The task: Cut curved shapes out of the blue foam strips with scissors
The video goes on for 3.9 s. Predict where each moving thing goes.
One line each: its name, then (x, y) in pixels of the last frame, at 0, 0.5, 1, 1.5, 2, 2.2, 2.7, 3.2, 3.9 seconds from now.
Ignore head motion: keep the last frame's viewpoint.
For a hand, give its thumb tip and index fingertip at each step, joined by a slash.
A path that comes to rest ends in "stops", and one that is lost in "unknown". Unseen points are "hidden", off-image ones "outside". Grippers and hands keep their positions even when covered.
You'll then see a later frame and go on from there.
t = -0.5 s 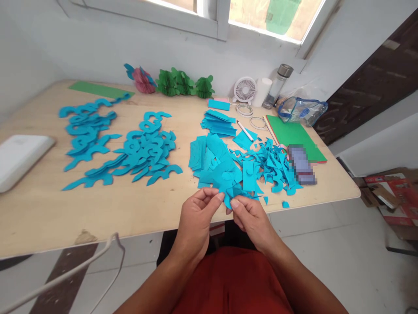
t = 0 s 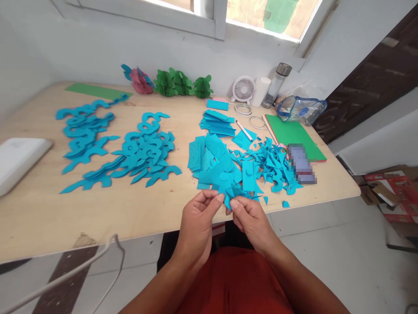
small dark scissors: hidden hidden hidden hidden (231, 206) (237, 203) (244, 200) (246, 201) (256, 197)
small blue foam piece: (227, 201) (228, 201) (227, 203) (227, 203) (220, 199) (194, 191) hidden hidden hidden
blue foam strip with traced curves: hidden hidden hidden hidden hidden hidden hidden (225, 191) (229, 198)
left hand: (226, 195)/(221, 197) (227, 196)/(220, 199) (227, 198)/(220, 201) (226, 199)/(222, 203) (216, 196)/(211, 197) (189, 185)/(183, 184) (185, 181)/(187, 177) (207, 181)/(210, 178) (218, 199)/(211, 198)
right hand: (231, 199)/(228, 216) (231, 199)/(228, 217) (231, 200)/(228, 218) (231, 201)/(229, 220) (232, 199)/(229, 213) (239, 197)/(234, 210) (249, 192)/(242, 204) (249, 194)/(241, 203) (247, 198)/(244, 196)

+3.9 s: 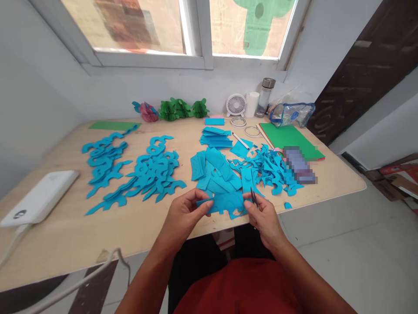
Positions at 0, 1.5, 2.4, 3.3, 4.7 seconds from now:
small dark scissors: (254, 199) (234, 217) (233, 216) stops
blue foam strip with traced curves: (228, 202) (207, 190) stops
left hand: (216, 203)/(211, 203) (226, 196)/(223, 199) (229, 195)/(227, 203) (225, 197)/(222, 199) (226, 197)/(222, 208)
right hand: (244, 201)/(243, 200) (235, 199)/(231, 228) (236, 196)/(232, 224) (232, 199)/(232, 226) (232, 201)/(225, 219)

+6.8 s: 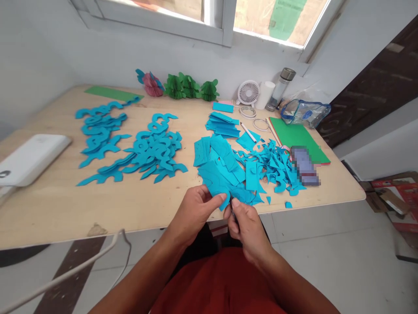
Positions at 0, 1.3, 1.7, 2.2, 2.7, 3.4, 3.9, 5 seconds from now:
blue foam strip with traced curves: (215, 182) (223, 183) (223, 184) (224, 185) (225, 186) (225, 188) (224, 190) (228, 198)
left hand: (230, 195)/(229, 198) (229, 196)/(223, 207) (228, 196)/(225, 206) (226, 194)/(220, 205) (226, 195)/(218, 204) (225, 196)/(218, 203) (224, 196)/(218, 201) (230, 198)/(221, 203)
right hand: (234, 198)/(227, 219) (233, 199)/(226, 220) (233, 198)/(227, 220) (232, 198)/(226, 220) (231, 199)/(225, 222) (231, 200)/(225, 223) (230, 201)/(226, 224) (237, 200)/(237, 223)

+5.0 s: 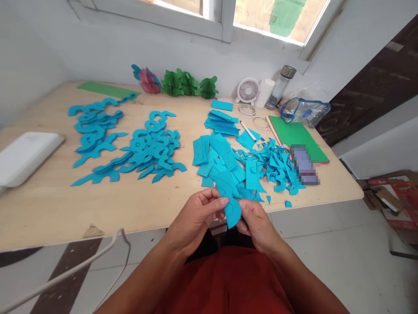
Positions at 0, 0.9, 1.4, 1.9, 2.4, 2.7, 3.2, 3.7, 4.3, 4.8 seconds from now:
left hand: (231, 198)/(222, 204) (235, 196)/(228, 207) (239, 197)/(230, 210) (238, 197)/(231, 210) (238, 198)/(230, 210) (235, 199)/(227, 210) (231, 192)/(231, 195) (233, 192)/(232, 193) (229, 193)/(219, 200) (230, 195)/(219, 202)

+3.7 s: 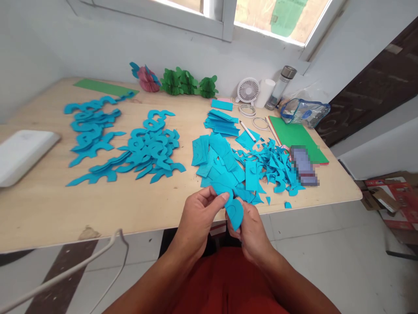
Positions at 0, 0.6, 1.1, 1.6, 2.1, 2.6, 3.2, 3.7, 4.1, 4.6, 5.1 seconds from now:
small dark scissors: hidden (233, 203) (233, 204) (230, 212) (232, 212) (231, 213) (231, 212) (230, 210) (231, 210) hidden hidden
blue foam strip with traced curves: (229, 200) (225, 203) (226, 206) (220, 206) (222, 209) (220, 209) (220, 210) (219, 210) (220, 213) (223, 215) (223, 217)
left hand: (233, 194)/(232, 195) (229, 194)/(219, 201) (230, 196)/(219, 203) (227, 195)/(215, 200) (229, 198)/(218, 203) (227, 196)/(222, 206) (229, 197)/(223, 209) (225, 194)/(221, 201) (226, 196)/(222, 201) (228, 198)/(222, 205) (228, 201)/(223, 208)

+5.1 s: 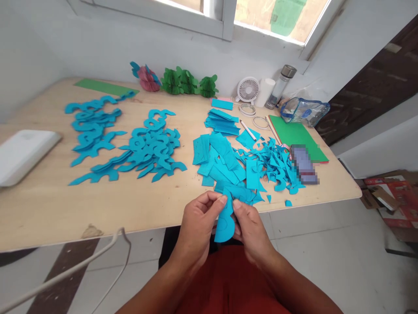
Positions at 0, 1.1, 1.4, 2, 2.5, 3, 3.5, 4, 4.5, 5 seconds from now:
small dark scissors: hidden (231, 207) (231, 208) (231, 208) (232, 209) (233, 210) (237, 210) (241, 211) (248, 204) (271, 187)
blue foam strip with traced curves: (225, 215) (221, 218) (219, 224) (215, 223) (216, 223) (215, 222) (218, 221) (217, 221) (221, 211) (237, 193)
left hand: (230, 199)/(225, 206) (230, 197)/(224, 203) (231, 199)/(225, 206) (234, 199)/(224, 205) (232, 198)/(225, 206) (233, 198)/(227, 206) (238, 198)/(232, 204) (240, 200)/(233, 209) (246, 195)/(241, 201) (252, 177)/(246, 184)
right hand: (234, 200)/(239, 223) (232, 201)/(234, 227) (232, 200)/(237, 227) (232, 201)/(234, 228) (232, 202)/(232, 226) (234, 200)/(237, 228) (238, 199)/(240, 226) (241, 201)/(234, 226) (249, 195)/(244, 218) (271, 173)/(259, 187)

